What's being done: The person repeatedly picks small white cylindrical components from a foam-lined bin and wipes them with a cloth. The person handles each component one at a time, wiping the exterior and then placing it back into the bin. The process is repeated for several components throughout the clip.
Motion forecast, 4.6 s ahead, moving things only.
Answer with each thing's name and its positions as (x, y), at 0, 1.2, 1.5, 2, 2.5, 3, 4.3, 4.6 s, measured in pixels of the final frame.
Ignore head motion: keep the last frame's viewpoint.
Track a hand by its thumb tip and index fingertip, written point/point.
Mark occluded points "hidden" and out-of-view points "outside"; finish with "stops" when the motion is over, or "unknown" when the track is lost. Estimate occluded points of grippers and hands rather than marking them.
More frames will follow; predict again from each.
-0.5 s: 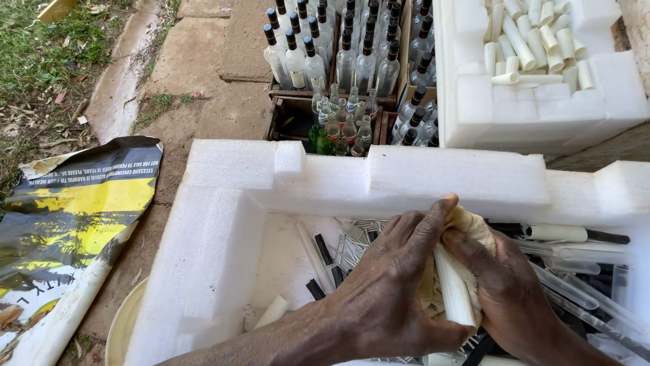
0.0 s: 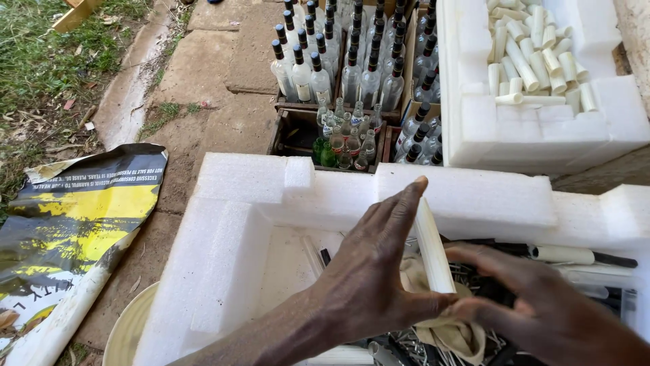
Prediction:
short white ribbed plastic tube: hidden hidden hidden hidden (366, 319) (424, 253) (432, 261) (428, 277)
beige cloth: (447, 320) (447, 320) (447, 320) (422, 293) (496, 303) (475, 281) (486, 263) (455, 272)
left hand: (455, 306)/(420, 179) (446, 273)/(452, 239) (417, 224)/(410, 211) (298, 327)/(308, 317) (372, 282)/(368, 293) (436, 268)/(432, 251) (455, 309)/(435, 226) (456, 318)/(445, 239)
right hand: (460, 306)/(447, 249) (544, 56)/(545, 56) (526, 181)/(479, 202) (440, 301)/(421, 245) (532, 291)/(524, 276) (433, 286)/(421, 232) (482, 256)/(448, 237) (430, 279)/(428, 226)

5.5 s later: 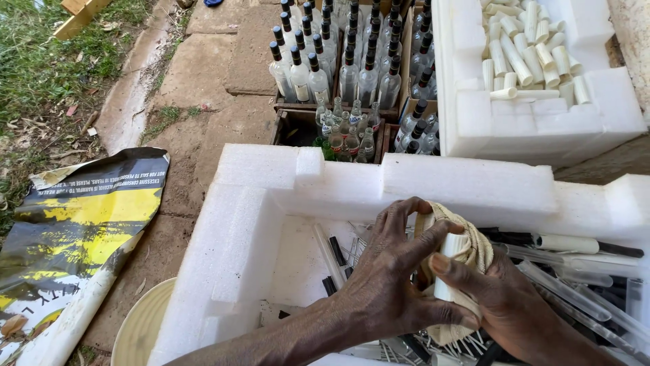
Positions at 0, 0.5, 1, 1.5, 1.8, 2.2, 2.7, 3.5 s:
short white ribbed plastic tube: (448, 266) (422, 247) (424, 232) (445, 271) (460, 275) (446, 268) (457, 280) (473, 302)
beige cloth: (459, 259) (430, 324) (455, 226) (448, 258) (455, 247) (443, 243) (450, 244) (478, 238)
left hand: (473, 326)/(461, 233) (427, 291)/(418, 212) (432, 280)/(426, 202) (457, 304)/(452, 251) (462, 319)/(465, 234) (453, 302)/(445, 236) (466, 321)/(465, 263) (475, 347)/(480, 262)
right hand: (434, 258)/(411, 220) (401, 304)/(403, 312) (499, 244)/(432, 197) (452, 242)/(439, 210) (477, 216)/(443, 209) (456, 247)/(427, 213) (454, 232)/(430, 217) (470, 223)/(451, 233)

